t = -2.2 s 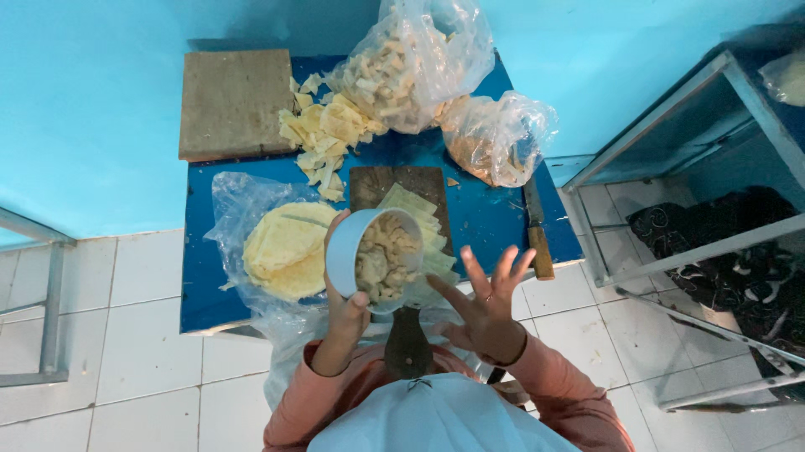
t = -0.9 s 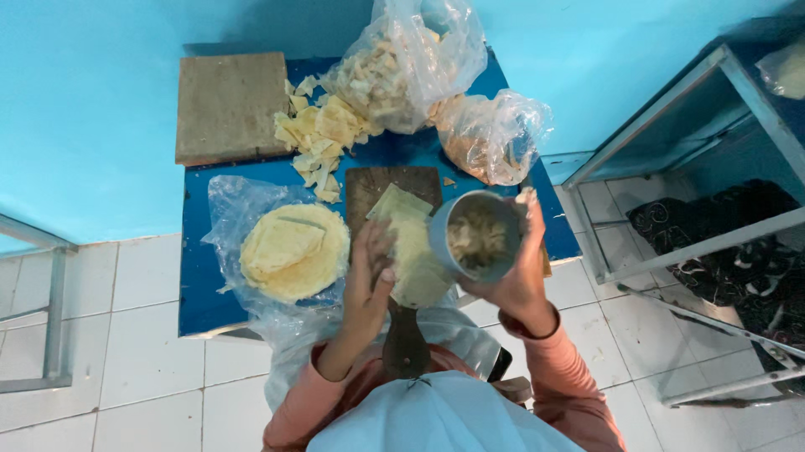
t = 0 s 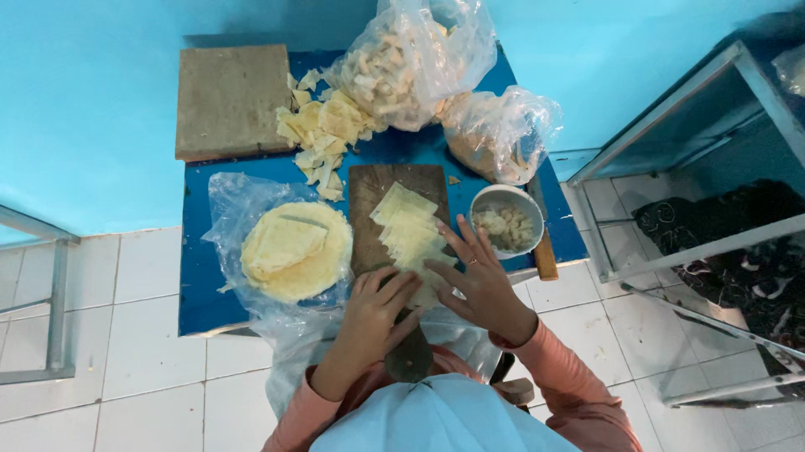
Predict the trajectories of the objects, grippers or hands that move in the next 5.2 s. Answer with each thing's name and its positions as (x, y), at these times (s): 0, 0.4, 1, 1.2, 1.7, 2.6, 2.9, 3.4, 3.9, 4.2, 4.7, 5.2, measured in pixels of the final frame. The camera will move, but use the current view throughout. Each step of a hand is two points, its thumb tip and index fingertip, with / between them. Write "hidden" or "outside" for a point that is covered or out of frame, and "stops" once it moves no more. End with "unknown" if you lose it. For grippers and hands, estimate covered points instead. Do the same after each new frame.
left hand: (418, 314)/(418, 282) (420, 313)/(417, 281) (420, 312)/(419, 281) (422, 314)/(418, 283) (422, 312)/(419, 281) (425, 315)/(419, 280) (424, 316)/(418, 280) (411, 283)/(401, 251) (405, 241)/(391, 211) (407, 224)/(392, 211) stops
right hand: (439, 289)/(428, 267) (433, 287)/(430, 270) (433, 283)/(434, 259) (437, 288)/(426, 260) (438, 274)/(434, 250) (443, 260)/(422, 237) (452, 247)/(427, 225) (444, 231)/(423, 202) (422, 204)/(408, 185) (421, 199)/(407, 176) (422, 206)/(400, 187) (433, 191)/(411, 169)

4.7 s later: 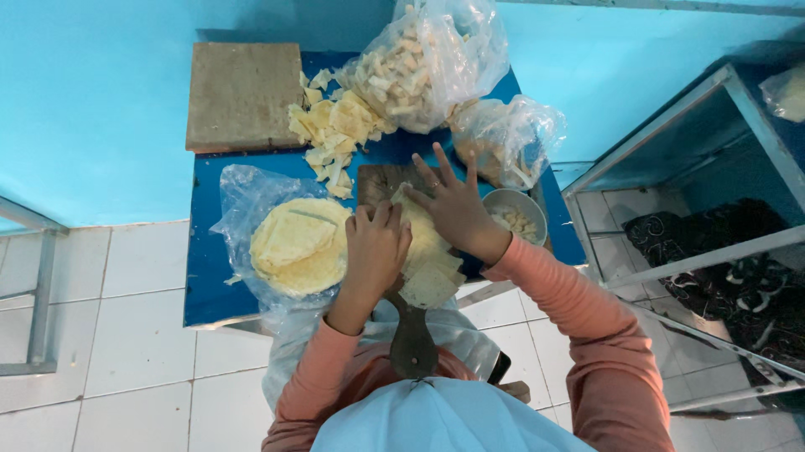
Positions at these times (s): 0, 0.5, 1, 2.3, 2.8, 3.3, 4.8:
right hand: (427, 208)/(405, 188) (438, 194)/(417, 171) (440, 194)/(418, 176) (446, 209)/(426, 189) (443, 209)/(432, 198) (443, 235)/(416, 218) (447, 239)/(437, 220)

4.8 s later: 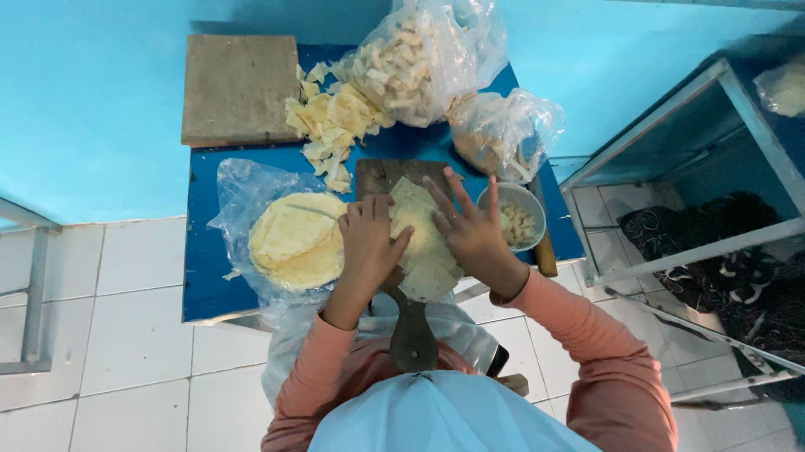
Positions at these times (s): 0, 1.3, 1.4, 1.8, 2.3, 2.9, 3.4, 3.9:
left hand: (411, 231)/(392, 202) (413, 241)/(392, 200) (413, 241)/(392, 202) (416, 250)/(393, 200) (413, 249)/(393, 203) (414, 250)/(399, 201) (412, 252)/(397, 199) (418, 231)/(398, 199)
right hand: (445, 233)/(435, 214) (443, 257)/(430, 234) (445, 257)/(435, 233) (448, 261)/(428, 241) (445, 264)/(423, 240) (447, 210)/(409, 195) (449, 211)/(425, 181) (456, 191)/(433, 176)

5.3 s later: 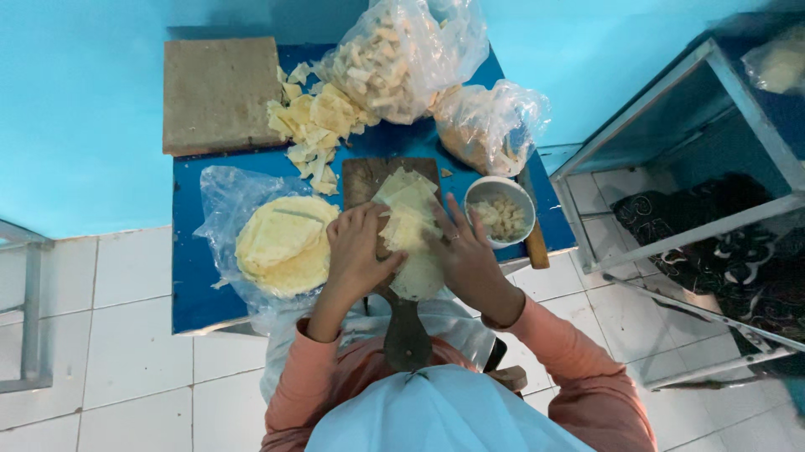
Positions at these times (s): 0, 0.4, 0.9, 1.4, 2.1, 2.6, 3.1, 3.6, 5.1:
small white plastic spoon: hidden hidden (515, 144) (506, 153) (517, 148) (502, 153) (544, 151) (477, 251) (430, 280)
thin square pastry wrapper: hidden hidden hidden (419, 280) (419, 280) (413, 284) (414, 284) (409, 289) (408, 291)
left hand: (404, 256)/(386, 208) (402, 255)/(385, 208) (401, 256)/(387, 213) (415, 303)/(399, 291) (398, 295)/(388, 280) (400, 298)/(379, 294) (396, 286)/(382, 280) (388, 293)/(378, 283) (380, 290)/(380, 282)
right hand: (441, 257)/(422, 232) (520, 160)/(531, 135) (531, 141)/(536, 117) (524, 142)/(527, 124) (543, 139)/(551, 123) (519, 143)/(523, 125) (580, 153)/(592, 136) (519, 244)/(525, 221) (471, 288)/(480, 277)

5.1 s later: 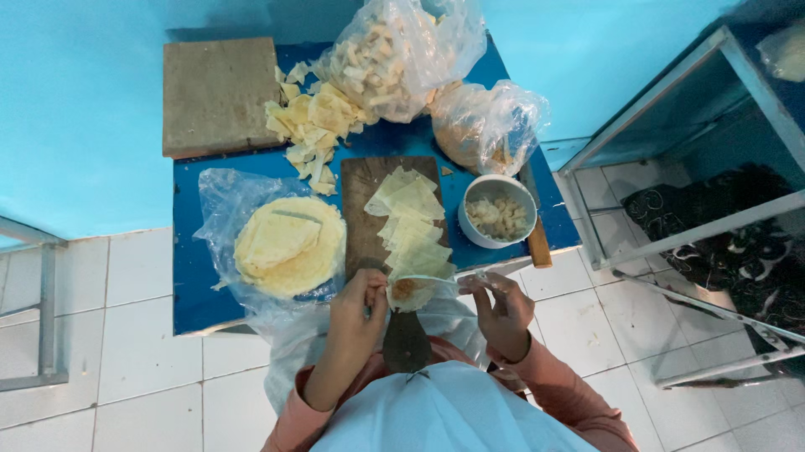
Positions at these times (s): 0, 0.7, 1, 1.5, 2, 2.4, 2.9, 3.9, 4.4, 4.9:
small white plastic spoon: (430, 280) (531, 171) (530, 147) (519, 168) stops
thin square pastry wrapper: (407, 291) (413, 290) (413, 290) (414, 292) (411, 292) (407, 290) (408, 295) (406, 289) (404, 281) (400, 270)
left hand: (381, 290)/(380, 282) (397, 300)/(397, 288) (397, 298)/(397, 288) (397, 299)/(399, 288) (399, 300)/(399, 289) (400, 300)/(398, 280) (397, 305)/(402, 290) (393, 299)/(402, 287) (398, 298)/(401, 288) (391, 289)/(397, 279)
right hand: (472, 287)/(481, 276) (578, 182)/(596, 167) (571, 149)/(581, 133) (458, 284)/(461, 251) (420, 300)/(439, 273) (414, 307)/(421, 290) (417, 307)/(419, 289) (418, 294)/(420, 268) (413, 299)/(412, 269) (416, 281)/(407, 251)

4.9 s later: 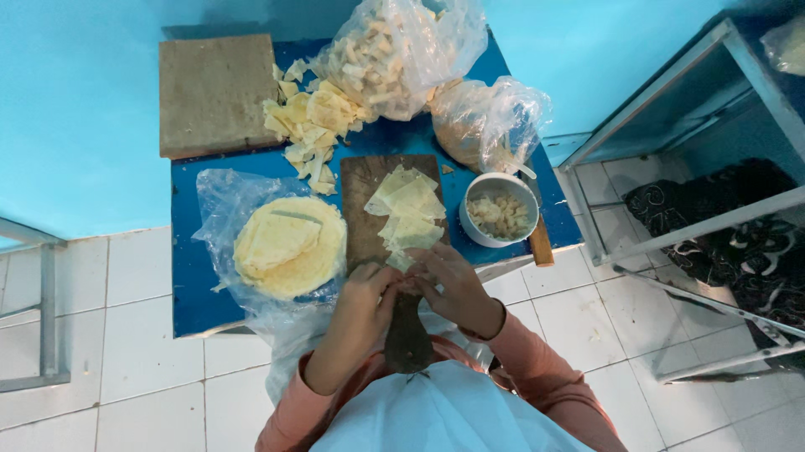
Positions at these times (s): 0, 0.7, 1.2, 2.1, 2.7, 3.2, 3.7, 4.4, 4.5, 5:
small white plastic spoon: (519, 166) (519, 166) (519, 166) (517, 162) (516, 161) (504, 148) (502, 153) (496, 153) (499, 150) (545, 147)
thin square pastry wrapper: (401, 269) (400, 261) (413, 244) (480, 7) (369, 25) stops
left hand: (392, 288)/(398, 278) (392, 274)/(393, 266) (385, 267)/(382, 249) (412, 275)/(401, 256) (413, 286)/(399, 280) (402, 278)/(391, 262) (399, 287)/(388, 270) stops
right hand: (417, 280)/(408, 251) (411, 274)/(402, 254) (411, 256)/(417, 230) (510, 77)/(532, 3) (520, 164)/(528, 142) (514, 141)/(523, 123) (524, 141)/(537, 124) (503, 141)/(516, 123) (510, 138)/(524, 122) (579, 149)/(602, 135)

